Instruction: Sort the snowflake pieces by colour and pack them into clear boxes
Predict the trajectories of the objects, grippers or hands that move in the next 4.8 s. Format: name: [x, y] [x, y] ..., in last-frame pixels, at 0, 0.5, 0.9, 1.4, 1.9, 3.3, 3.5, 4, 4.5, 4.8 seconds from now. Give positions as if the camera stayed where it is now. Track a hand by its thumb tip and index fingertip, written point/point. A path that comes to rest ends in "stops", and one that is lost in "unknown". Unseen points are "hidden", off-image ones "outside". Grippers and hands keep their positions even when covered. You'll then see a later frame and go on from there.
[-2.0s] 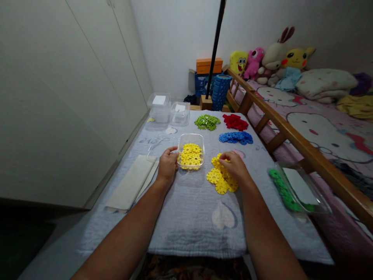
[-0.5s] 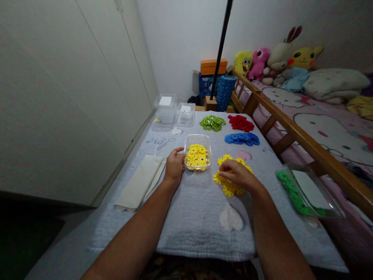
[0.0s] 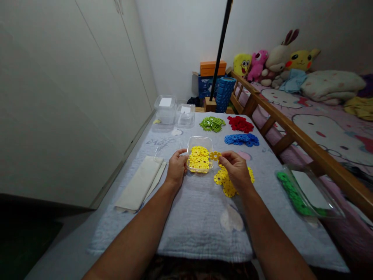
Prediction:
yellow snowflake piece: hidden hidden hidden [222, 164] [209, 154] hidden hidden hidden hidden hidden
yellow snowflake piece: hidden hidden hidden hidden hidden [238, 162] [238, 160] [208, 147] hidden hidden
right hand: [218, 157]/[220, 158] [233, 152]/[233, 150] [225, 164]/[224, 160] [224, 163]/[224, 163] [217, 154]/[217, 153] [240, 163]/[238, 162] [241, 159]/[240, 160] [214, 145]/[212, 144] [232, 156]/[231, 154] [228, 165]/[229, 160]

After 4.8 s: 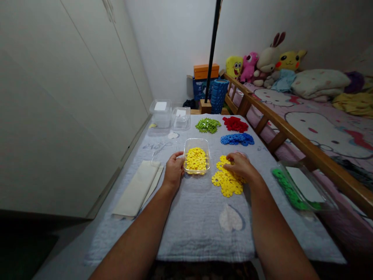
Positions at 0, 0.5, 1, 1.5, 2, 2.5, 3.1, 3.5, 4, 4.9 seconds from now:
yellow snowflake piece: hidden [226, 161] [212, 153] hidden hidden hidden hidden hidden hidden hidden
yellow snowflake piece: hidden hidden hidden hidden hidden [223, 161] [210, 153] hidden hidden hidden
right hand: [225, 165]/[226, 160] [228, 160]/[228, 160] [216, 152]/[218, 152] [229, 154]/[226, 152] [225, 159]/[225, 158] [226, 162]/[224, 158] [215, 153]/[216, 155] [224, 150]/[223, 147] [224, 161]/[223, 158] [219, 151]/[218, 147]

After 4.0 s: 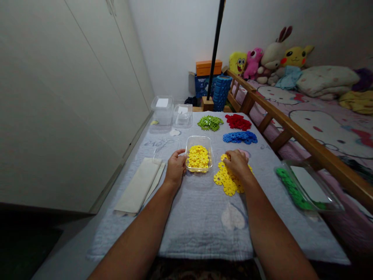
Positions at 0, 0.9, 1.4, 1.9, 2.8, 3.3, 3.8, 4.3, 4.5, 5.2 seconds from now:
yellow snowflake piece: hidden hidden hidden hidden hidden hidden [234, 160] [219, 154] hidden hidden
right hand: [226, 159]/[225, 156] [221, 149]/[221, 145] [222, 167]/[223, 164] [223, 159]/[223, 160] [227, 146]/[225, 144] [245, 172]/[246, 167] [236, 171]/[233, 166] [220, 154]/[218, 151] [217, 151]/[214, 144] [215, 177]/[214, 168]

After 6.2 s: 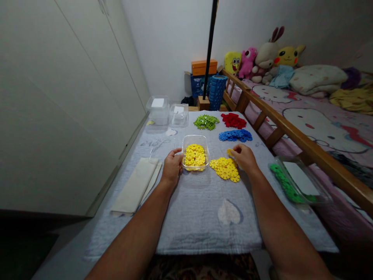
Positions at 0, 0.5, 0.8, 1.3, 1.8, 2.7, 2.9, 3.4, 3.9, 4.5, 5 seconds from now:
yellow snowflake piece: [231, 153] [200, 151] hidden hidden hidden hidden hidden hidden hidden hidden hidden
yellow snowflake piece: hidden hidden hidden hidden hidden hidden hidden [222, 161] [213, 149] hidden hidden
right hand: [230, 151]/[232, 151] [202, 151]/[201, 150] [218, 148]/[217, 148] [215, 165]/[213, 161] [219, 151]/[219, 152] [224, 152]/[221, 150] [225, 159]/[221, 156] [222, 160]/[222, 160] [216, 151]/[219, 150] [221, 148]/[219, 148] [218, 164]/[218, 161]

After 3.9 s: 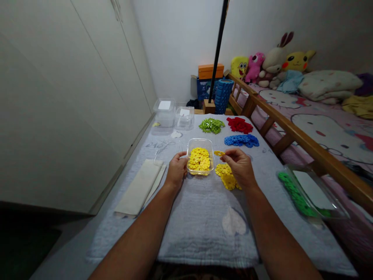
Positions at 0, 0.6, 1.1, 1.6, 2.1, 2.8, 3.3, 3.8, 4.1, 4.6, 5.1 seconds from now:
yellow snowflake piece: hidden hidden hidden [221, 163] [210, 153] hidden hidden hidden hidden hidden hidden
yellow snowflake piece: hidden hidden hidden hidden hidden [219, 164] [222, 154] [207, 159] hidden hidden hidden
right hand: [222, 156]/[225, 155] [227, 153]/[225, 152] [223, 169]/[223, 166] [223, 160]/[227, 161] [214, 155]/[215, 150] [221, 167]/[220, 162] [226, 154]/[226, 153] [214, 159]/[212, 157] [228, 158]/[226, 158] [227, 180]/[227, 176] [226, 161]/[231, 163]

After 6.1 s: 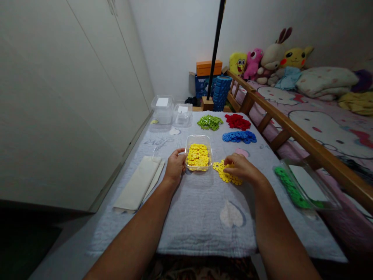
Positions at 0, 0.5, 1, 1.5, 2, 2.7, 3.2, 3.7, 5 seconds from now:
yellow snowflake piece: hidden hidden [224, 154] [205, 155] hidden hidden hidden hidden hidden
yellow snowflake piece: hidden hidden hidden hidden hidden [222, 165] [210, 153] hidden hidden
right hand: [224, 169]/[224, 166] [225, 171]/[223, 171] [226, 153]/[224, 154] [210, 155]/[208, 154] [224, 159]/[222, 157] [223, 167]/[225, 167] [215, 154]/[216, 156] [224, 149]/[223, 150] [217, 151]/[219, 154]

